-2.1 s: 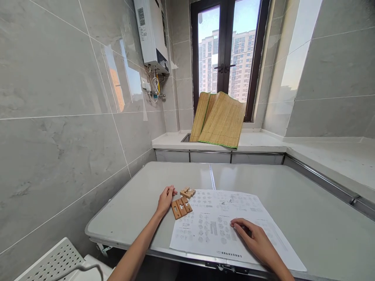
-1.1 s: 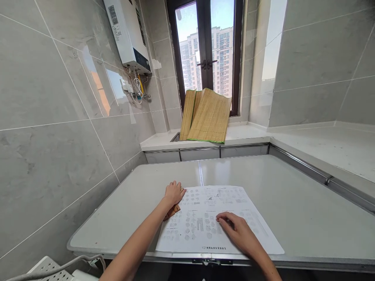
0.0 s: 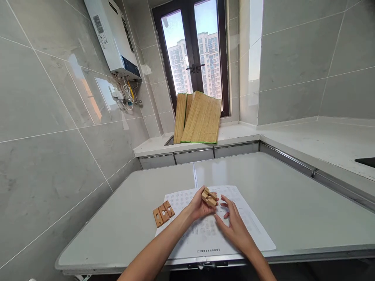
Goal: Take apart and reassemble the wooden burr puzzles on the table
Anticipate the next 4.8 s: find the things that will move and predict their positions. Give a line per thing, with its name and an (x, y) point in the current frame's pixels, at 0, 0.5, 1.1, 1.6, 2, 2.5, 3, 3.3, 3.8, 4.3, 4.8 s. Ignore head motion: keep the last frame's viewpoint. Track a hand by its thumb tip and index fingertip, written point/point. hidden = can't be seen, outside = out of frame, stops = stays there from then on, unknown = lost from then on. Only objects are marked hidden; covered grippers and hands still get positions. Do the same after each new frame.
light wooden block burr puzzle: (209, 197) (208, 192) (207, 223) (202, 223) (202, 226) (202, 230) (197, 227) (197, 233) (197, 238) stops
left hand: (206, 186)/(215, 194) (210, 191)/(211, 191) (212, 237)/(213, 213) (200, 239)/(196, 212) (195, 242)/(193, 215) (198, 253)/(194, 224) (196, 247)/(191, 220) (198, 252)/(194, 224) (198, 255)/(196, 229) (200, 259)/(195, 231) (199, 256)/(194, 230)
right hand: (218, 214)/(221, 197) (221, 214)/(222, 199) (221, 215)/(219, 208) (213, 231)/(210, 212) (213, 232)/(212, 214) (206, 229)/(210, 226) (205, 222)/(202, 224) (199, 232)/(199, 232) (197, 235)/(202, 239) (197, 234)/(203, 238) (199, 229)/(202, 233)

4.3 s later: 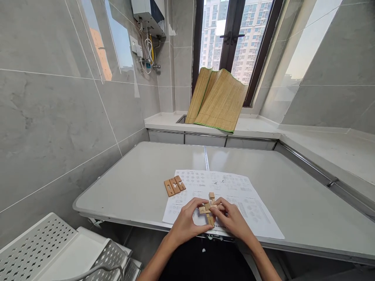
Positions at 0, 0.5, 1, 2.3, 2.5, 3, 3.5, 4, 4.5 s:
light wooden block burr puzzle: (209, 211) (209, 210) (202, 200) (206, 207) (206, 207) (207, 208) (209, 213) (211, 214) (208, 210)
left hand: (212, 228)/(210, 204) (211, 225)/(209, 204) (205, 210)/(198, 193) (208, 220)/(207, 197) (210, 221)/(208, 198) (203, 209)/(207, 198) (206, 214)/(212, 202) (218, 236)/(215, 204) (213, 225)/(210, 200)
right hand: (211, 207)/(214, 212) (214, 204)/(212, 207) (211, 208)/(211, 202) (213, 209)/(214, 206) (214, 209)/(214, 206) (213, 211)/(214, 208) (213, 214)/(216, 207) (214, 212)/(216, 208) (214, 207)/(209, 208)

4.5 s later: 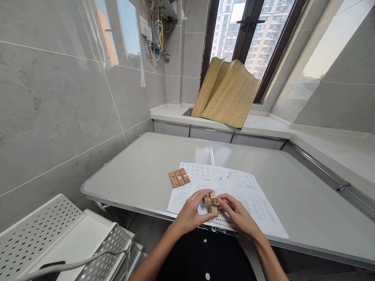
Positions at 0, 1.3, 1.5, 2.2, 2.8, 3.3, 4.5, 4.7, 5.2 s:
light wooden block burr puzzle: (213, 203) (257, 181) stops
brown flat-slat wooden burr puzzle: (179, 178) (179, 178) (179, 178) (181, 175) (180, 173) (180, 178) (221, 197) (220, 197) (207, 184)
left hand: (218, 217)/(216, 193) (210, 208)/(209, 189) (208, 206)/(209, 191) (186, 181)/(180, 165) (186, 179)/(181, 166) (186, 181)/(182, 170) (218, 216)/(220, 179) (215, 213)/(217, 180) (193, 166)/(206, 172)
right hand: (220, 200)/(214, 201) (262, 185)/(264, 186) (247, 199)/(244, 197) (243, 199)/(240, 202) (243, 199)/(239, 202) (243, 199)/(239, 202) (234, 207)/(232, 201) (229, 212)/(228, 201) (215, 199)/(210, 191)

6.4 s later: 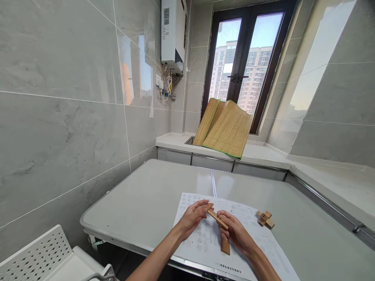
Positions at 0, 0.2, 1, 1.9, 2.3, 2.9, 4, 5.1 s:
left hand: (207, 210)/(210, 202) (213, 219)/(213, 204) (221, 239)/(218, 210) (222, 240)/(220, 210) (222, 240)/(219, 210) (213, 209)/(212, 215) (209, 205)/(208, 215) (213, 208)/(210, 222)

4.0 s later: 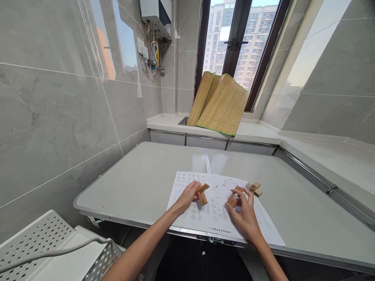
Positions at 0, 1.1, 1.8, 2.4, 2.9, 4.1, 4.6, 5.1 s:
brown flat-slat wooden burr puzzle: (201, 193) (204, 198) (201, 203) (202, 205) (200, 208) (201, 204) (206, 209) (236, 185)
left hand: (201, 182)/(199, 191) (204, 184)/(202, 197) (207, 188)/(200, 200) (207, 190)/(210, 199) (207, 194)/(209, 203) (206, 188)/(213, 199) (194, 177)/(207, 190) (193, 176)/(205, 187)
right hand: (227, 202)/(231, 192) (217, 202)/(213, 198) (214, 205)/(208, 202) (211, 206)/(208, 204) (209, 210)/(208, 210) (211, 205)/(207, 205) (214, 201)/(211, 203) (237, 187)/(237, 188)

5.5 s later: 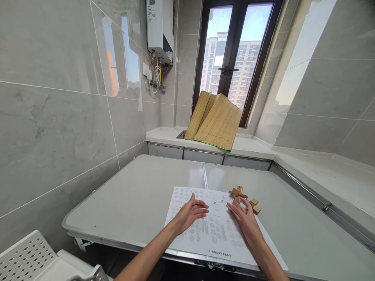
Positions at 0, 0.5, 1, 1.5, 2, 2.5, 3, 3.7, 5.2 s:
left hand: (194, 193)/(205, 205) (202, 199)/(207, 212) (183, 212)/(182, 217) (182, 215)/(182, 220) (182, 216)/(182, 220) (182, 216)/(182, 221) (182, 215)/(182, 220) (183, 215)/(182, 220) (181, 217)/(181, 223)
right hand: (232, 205)/(239, 199) (228, 225)/(226, 225) (230, 223)/(227, 226) (232, 224)/(229, 226) (233, 224)/(230, 226) (233, 224)/(230, 225) (232, 223)/(230, 225) (233, 223)/(230, 225) (250, 204)/(251, 201)

